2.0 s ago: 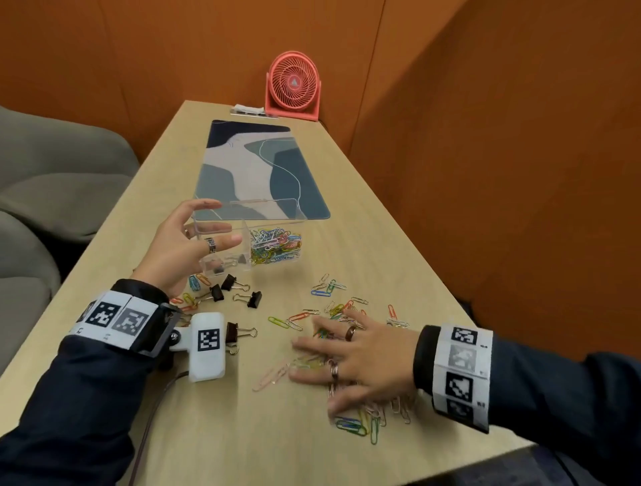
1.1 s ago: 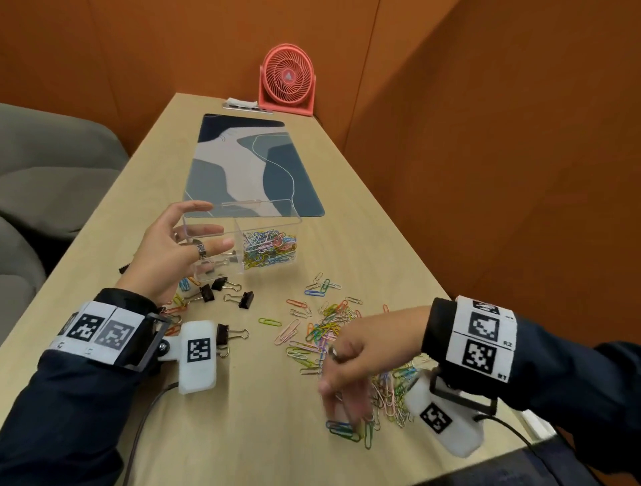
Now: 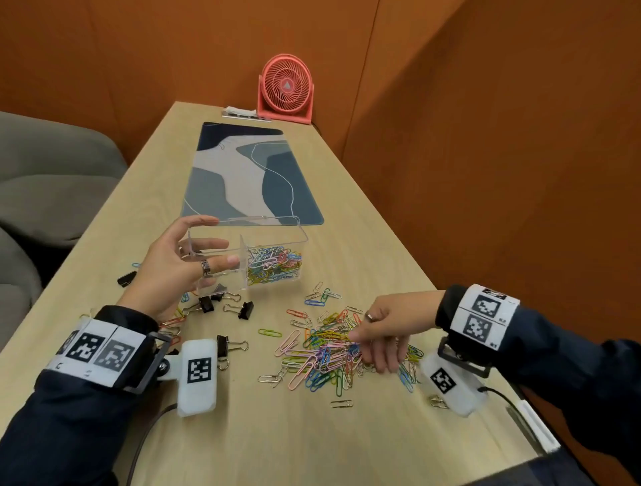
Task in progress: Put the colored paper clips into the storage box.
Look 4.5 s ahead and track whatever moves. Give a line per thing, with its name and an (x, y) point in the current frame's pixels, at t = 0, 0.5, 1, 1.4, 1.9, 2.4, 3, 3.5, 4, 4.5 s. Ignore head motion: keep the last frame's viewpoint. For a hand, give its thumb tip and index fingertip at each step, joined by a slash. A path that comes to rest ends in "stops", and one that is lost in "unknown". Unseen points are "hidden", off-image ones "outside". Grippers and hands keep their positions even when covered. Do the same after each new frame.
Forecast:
pile of colored paper clips: (335, 353) (338, 353) (332, 349) (327, 346) (322, 340) stops
bunch of colored paper clips: hidden hidden hidden (334, 331) (341, 313) (328, 249) (282, 231) (284, 259) hidden hidden
left hand: (239, 260)/(226, 220) (238, 261)/(225, 221) (239, 262)/(226, 222) (239, 263)/(226, 222) (244, 264)/(230, 225) (245, 265)/(231, 226) stops
right hand: (343, 334)/(367, 361) (374, 356)/(407, 385) (342, 342)/(341, 303) (332, 352)/(324, 323) (339, 321)/(337, 303) (332, 262)/(329, 245) (282, 242)/(280, 226) (280, 243)/(284, 243) (273, 238)/(279, 256) (269, 245)/(272, 261)

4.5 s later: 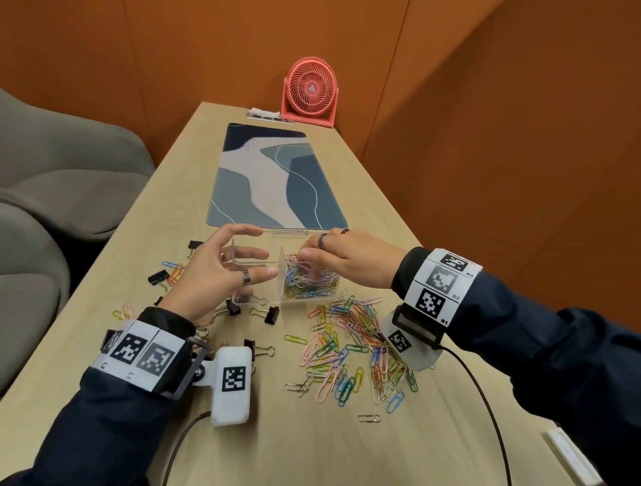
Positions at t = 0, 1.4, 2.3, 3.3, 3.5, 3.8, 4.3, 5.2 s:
clear plastic storage box: (283, 271) (286, 269) (289, 270) (286, 268) (275, 262) stops
pile of colored paper clips: (351, 349) (351, 349) (351, 349) (351, 349) (351, 349) (351, 354) (357, 361) (351, 362)
bunch of colored paper clips: hidden hidden hidden hidden hidden hidden (363, 325) (360, 298)
left hand: (280, 273)/(266, 234) (281, 270)/(269, 233) (285, 273)/(272, 234) (281, 271)/(267, 233) (270, 263)/(254, 226) (268, 260)/(253, 224) (271, 263)/(257, 225) (271, 263)/(257, 227)
right hand: (301, 251)/(302, 266) (303, 242)/(314, 261) (296, 248)/(307, 262) (298, 248)/(299, 261) (344, 221)/(345, 240) (342, 309)/(336, 298) (348, 342)/(350, 319) (357, 306)/(352, 298)

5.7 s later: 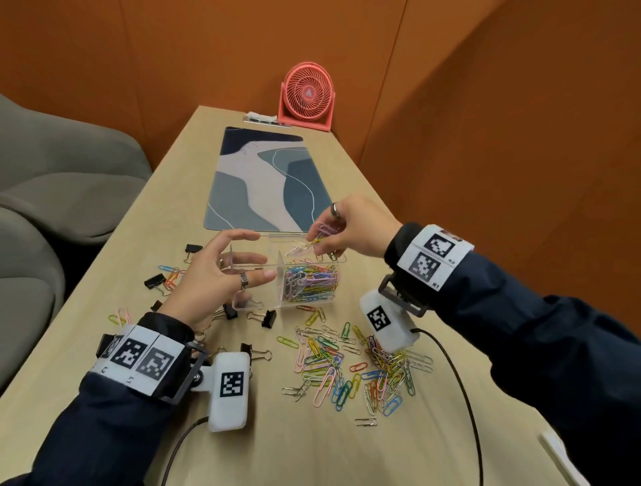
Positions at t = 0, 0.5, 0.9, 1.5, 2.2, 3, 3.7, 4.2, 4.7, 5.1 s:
bunch of colored paper clips: hidden hidden hidden hidden (383, 356) (374, 343) (334, 236) hidden hidden hidden
left hand: (275, 276)/(264, 237) (276, 275)/(264, 237) (276, 275)/(265, 236) (269, 268)/(257, 230) (273, 271)/(260, 232) (272, 273)/(260, 234) (275, 279)/(266, 239) (276, 278)/(265, 237) (274, 276)/(263, 236) (264, 268)/(251, 231)
right hand: (313, 250)/(309, 239) (305, 244)/(300, 240) (317, 252)/(318, 255) (376, 307)/(378, 309) (373, 372)/(378, 347) (367, 349)/(366, 343) (329, 237)/(327, 233) (314, 246)/(308, 240) (339, 244)/(334, 247) (341, 301)/(342, 306)

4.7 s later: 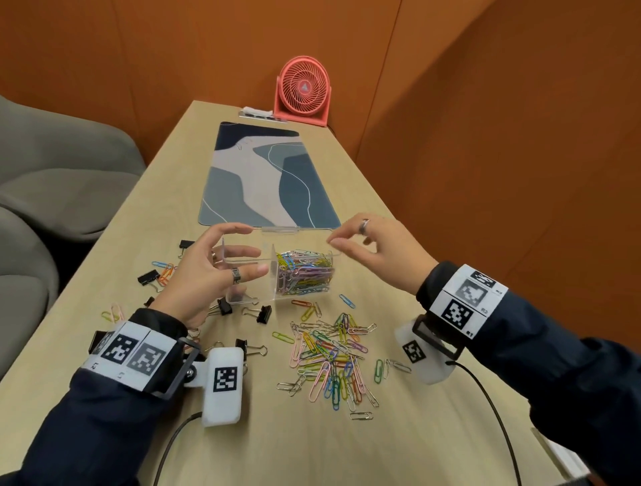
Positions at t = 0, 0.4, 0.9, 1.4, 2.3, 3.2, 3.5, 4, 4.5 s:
clear plastic storage box: (274, 269) (266, 262) (267, 265) (271, 267) (276, 272) (274, 269) (272, 269) (265, 260) (256, 254)
bunch of colored paper clips: hidden hidden (327, 342) (328, 343) (334, 230) (304, 255) hidden hidden hidden
left hand: (268, 271)/(257, 231) (258, 263)/(245, 226) (259, 265)/(245, 226) (263, 267)/(251, 228) (269, 274)/(258, 234) (267, 271)/(256, 232) (266, 272)/(255, 231) (256, 262)/(241, 224) (248, 257)/(232, 218)
right hand: (333, 239)/(329, 242) (336, 297)/(338, 301) (314, 366)/(314, 332) (326, 350)/(319, 340) (325, 231)/(321, 224) (315, 257)/(314, 258) (312, 267)/(305, 257) (334, 234)/(341, 247) (296, 337)/(297, 341)

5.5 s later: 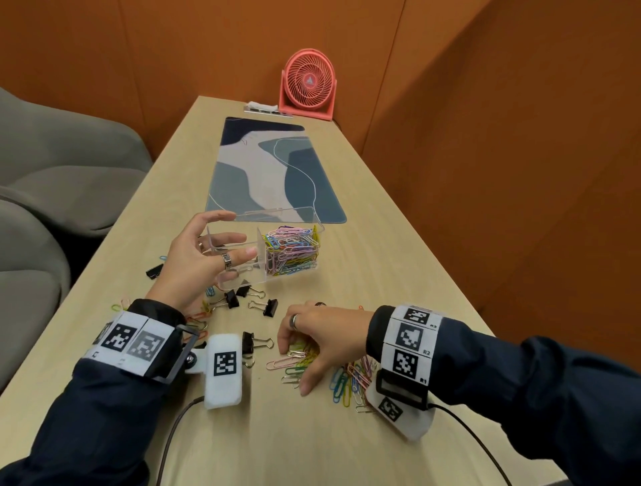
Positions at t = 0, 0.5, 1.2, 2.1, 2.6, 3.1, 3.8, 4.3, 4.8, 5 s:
clear plastic storage box: (263, 251) (266, 252) (276, 261) (271, 256) (271, 258) (272, 259) (273, 259) (275, 260) (281, 266) (280, 265)
pile of colored paper clips: (335, 369) (351, 368) (351, 368) (351, 368) (348, 359) (348, 357) (343, 360) stops
bunch of colored paper clips: (298, 358) (313, 351) (319, 224) hidden hidden hidden hidden hidden hidden hidden
bunch of colored paper clips: hidden hidden hidden hidden hidden (354, 346) (347, 341) (361, 291) (307, 242) hidden
left hand: (258, 254)/(241, 215) (261, 254)/(245, 216) (268, 263)/(256, 224) (262, 259)/(250, 220) (264, 260)/(252, 221) (265, 261)/(254, 223) (265, 260)/(253, 222) (269, 262)/(257, 223) (281, 277)/(264, 230) (272, 268)/(262, 228)
right hand: (294, 388)/(279, 348) (312, 356)/(307, 348) (316, 229)/(312, 226) (346, 270)/(339, 272) (349, 335)/(357, 352) (348, 372)/(334, 327) (339, 354)/(335, 345) (351, 300)/(347, 295) (301, 243)/(298, 239) (304, 245)/(301, 233)

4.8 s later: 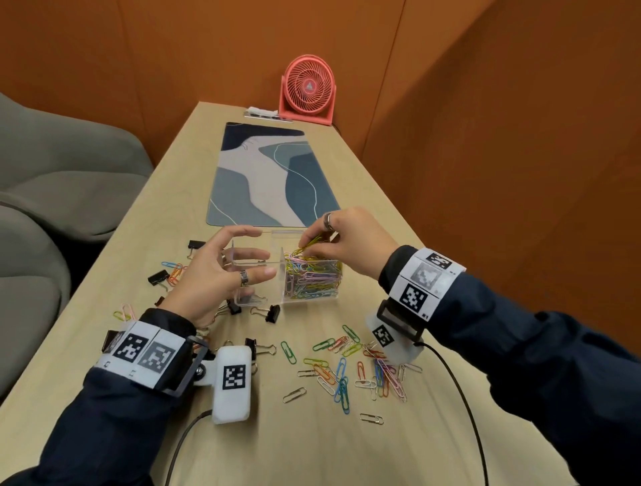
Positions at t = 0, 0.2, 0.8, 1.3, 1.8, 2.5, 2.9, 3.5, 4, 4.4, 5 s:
clear plastic storage box: (283, 272) (283, 271) (279, 267) (279, 267) (281, 268) (279, 269) (282, 271) (282, 272) (280, 268) (271, 259) (272, 262)
bunch of colored paper clips: hidden hidden hidden (381, 366) (373, 360) (378, 344) (353, 255) hidden hidden hidden hidden
left hand: (283, 283)/(266, 236) (274, 274)/(265, 234) (270, 270)/(259, 229) (269, 270)/(259, 230) (271, 270)/(260, 229) (270, 271)/(260, 230) (273, 274)/(264, 232) (275, 274)/(265, 233) (271, 271)/(261, 230) (262, 263)/(249, 224) (265, 263)/(251, 225)
right hand: (304, 249)/(301, 245) (306, 250)/(303, 239) (371, 329)/(380, 329) (373, 385)/(370, 351) (366, 376)/(358, 359) (368, 356)/(368, 343) (343, 266)/(343, 255) (305, 246)/(304, 245) (320, 251)/(316, 251) (310, 359)/(292, 344) (334, 410)/(300, 386)

